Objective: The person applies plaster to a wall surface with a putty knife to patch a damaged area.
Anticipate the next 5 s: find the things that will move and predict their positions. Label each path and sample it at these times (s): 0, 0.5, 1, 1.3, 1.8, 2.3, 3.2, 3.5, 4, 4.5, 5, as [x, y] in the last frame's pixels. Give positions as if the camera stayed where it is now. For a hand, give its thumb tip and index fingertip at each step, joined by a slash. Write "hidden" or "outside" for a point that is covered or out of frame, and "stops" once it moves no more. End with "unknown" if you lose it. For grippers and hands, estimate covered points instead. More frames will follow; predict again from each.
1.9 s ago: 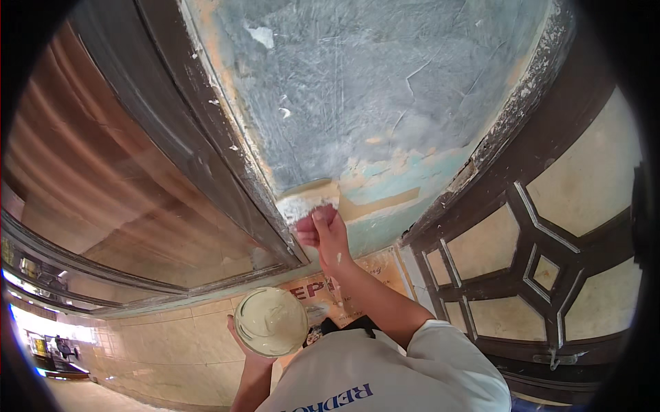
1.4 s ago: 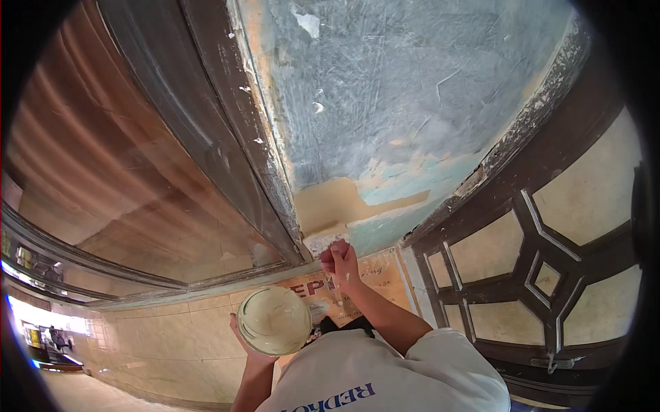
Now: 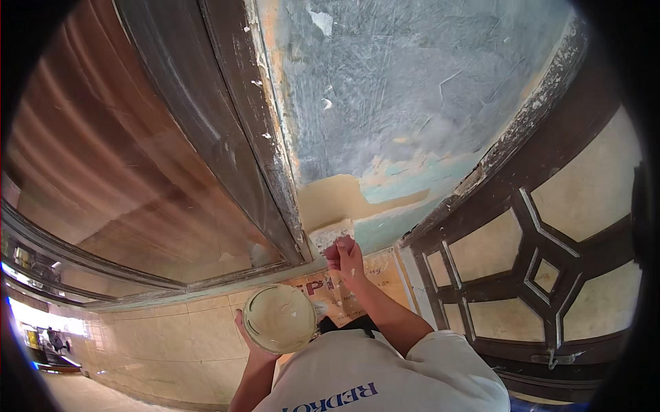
red putty knife: [332, 239] [327, 202] [343, 232] [327, 223] [325, 213] [322, 216] [315, 214] [330, 195] [339, 213] [319, 194] [330, 246]
right hand: [340, 239]/[338, 241] [337, 209]/[335, 210] [349, 233]/[346, 235] [336, 232]/[336, 230] [330, 220]/[329, 221] [331, 225]/[332, 223] [324, 212]/[337, 208] [340, 192]/[356, 194] [347, 211]/[358, 214] [327, 206]/[325, 206] [337, 248]/[335, 250]

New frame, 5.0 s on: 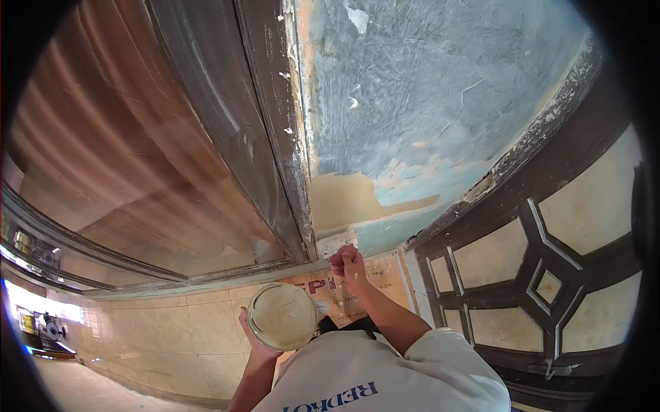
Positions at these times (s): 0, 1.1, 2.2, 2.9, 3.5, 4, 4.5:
round tub of plaster: [283, 316] [300, 313] [339, 312] [375, 293] [383, 292] [395, 284] [393, 285]
red putty knife: [337, 246] [355, 223] [375, 231] [404, 222] [407, 229] [418, 240] [391, 234]
left hand: [239, 309]/[273, 293] [260, 302]/[296, 287] [295, 312]/[325, 287] [336, 290]/[361, 270] [346, 292]/[365, 269] [360, 282]/[377, 260] [356, 284]/[376, 264]
right hand: [344, 248]/[342, 250] [365, 222]/[367, 223] [381, 231]/[385, 233] [412, 223]/[418, 225] [414, 229]/[419, 226] [424, 240]/[425, 240] [399, 235]/[399, 231]

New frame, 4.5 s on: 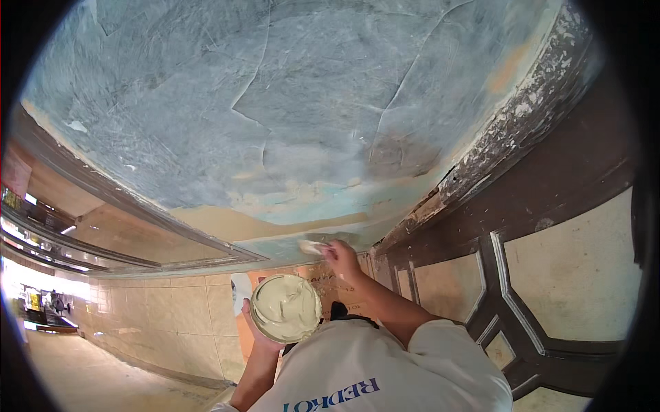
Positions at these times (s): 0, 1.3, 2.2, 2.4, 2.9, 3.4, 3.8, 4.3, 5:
round tub of plaster: [286, 308] [259, 310] [175, 295] [177, 291] [176, 288] [188, 293] [173, 298] [185, 298] [186, 307]
red putty knife: [317, 248] [332, 243] [209, 281] [206, 286] [201, 290] [165, 304] [166, 303] [165, 294] [173, 261]
left hand: [242, 301]/[272, 283] [214, 303]/[246, 280] [140, 296]/[156, 266] [142, 291]/[159, 262] [143, 289]/[159, 258] [153, 289]/[173, 260] [143, 294]/[160, 266] [149, 290]/[169, 267] [152, 293]/[176, 273]
right hand: [325, 250]/[327, 246] [341, 248]/[344, 244] [234, 304]/[223, 303] [228, 306]/[216, 301] [221, 305]/[208, 299] [183, 308]/[164, 303] [190, 327]/[170, 319] [173, 298]/[167, 279] [175, 263]/[179, 246]

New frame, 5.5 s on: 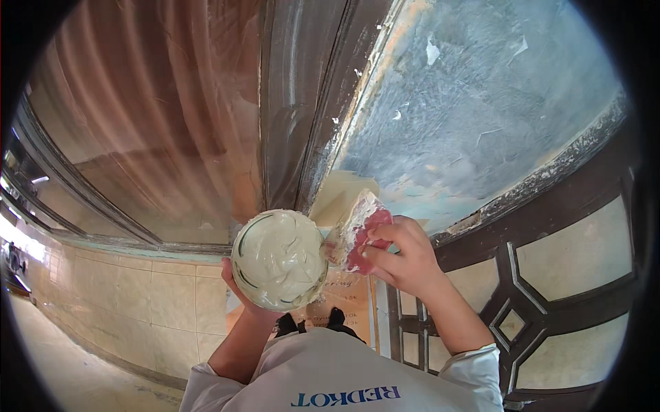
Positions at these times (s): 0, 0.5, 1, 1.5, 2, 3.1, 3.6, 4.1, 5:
round tub of plaster: [279, 260] [306, 284] [301, 283] [298, 277] [318, 286] [374, 284] [379, 280] [372, 278] [369, 278]
red putty knife: [361, 234] [328, 231] [301, 264] [306, 268] [357, 253] [422, 242] [445, 240] [436, 239] [408, 233]
left hand: [223, 255]/[271, 218] [254, 255]/[301, 242] [247, 261]/[290, 243] [245, 259]/[298, 239] [259, 263]/[305, 246] [324, 274]/[359, 253] [334, 275]/[366, 248] [326, 276]/[358, 245] [330, 259]/[365, 245]
right hand: [374, 261]/[373, 249] [347, 255]/[351, 253] [318, 268]/[325, 256] [317, 258]/[326, 237] [352, 249]/[367, 224] [421, 235]/[427, 219] [448, 255]/[464, 235] [440, 255]/[448, 245] [419, 250]/[423, 249]

